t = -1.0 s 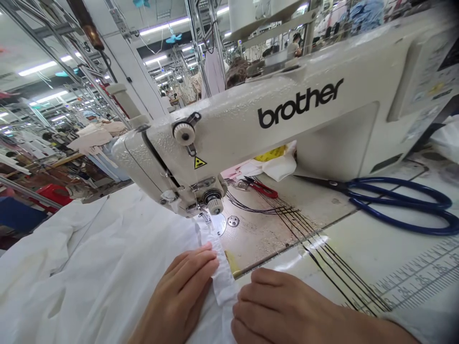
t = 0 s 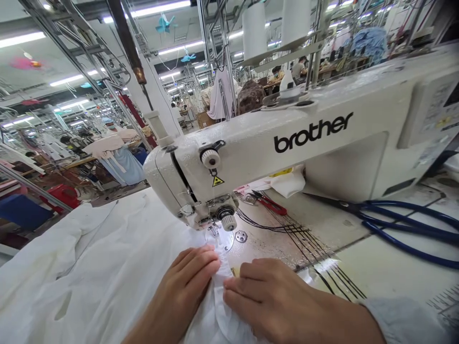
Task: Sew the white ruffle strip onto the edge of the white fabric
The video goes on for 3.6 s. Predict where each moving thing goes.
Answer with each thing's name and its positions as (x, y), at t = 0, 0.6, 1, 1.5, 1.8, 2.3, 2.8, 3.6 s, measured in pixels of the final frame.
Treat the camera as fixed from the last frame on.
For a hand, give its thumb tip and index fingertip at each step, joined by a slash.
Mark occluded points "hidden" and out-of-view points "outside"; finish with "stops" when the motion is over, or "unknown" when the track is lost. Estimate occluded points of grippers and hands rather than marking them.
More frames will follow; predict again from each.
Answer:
large white fabric: (108, 269) (108, 268) (102, 270) (93, 289) (92, 294) (105, 280) (111, 263) (108, 262)
white ruffle strip: (222, 298) (224, 287) (223, 290) (247, 300) (244, 300) (238, 312) (227, 294) (227, 290)
left hand: (213, 276)/(223, 265) (207, 257)/(218, 247) (211, 262)/(218, 256) (206, 252)/(216, 244) (202, 294)/(216, 270) (209, 299)/(222, 285) (208, 279)/(224, 265) (201, 268)/(220, 254)
right hand: (238, 300)/(242, 308) (230, 283)/(235, 283) (231, 287)/(234, 288) (229, 265)/(225, 269) (242, 283)/(229, 278) (245, 293)/(243, 302) (241, 291)/(234, 294) (238, 287)/(230, 281)

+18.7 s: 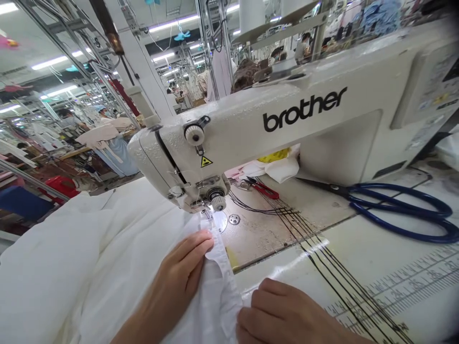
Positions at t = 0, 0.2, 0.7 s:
white ruffle strip: (227, 285) (227, 282) (222, 277)
left hand: (202, 255)/(216, 243) (202, 254)/(215, 242) (198, 243)/(212, 230)

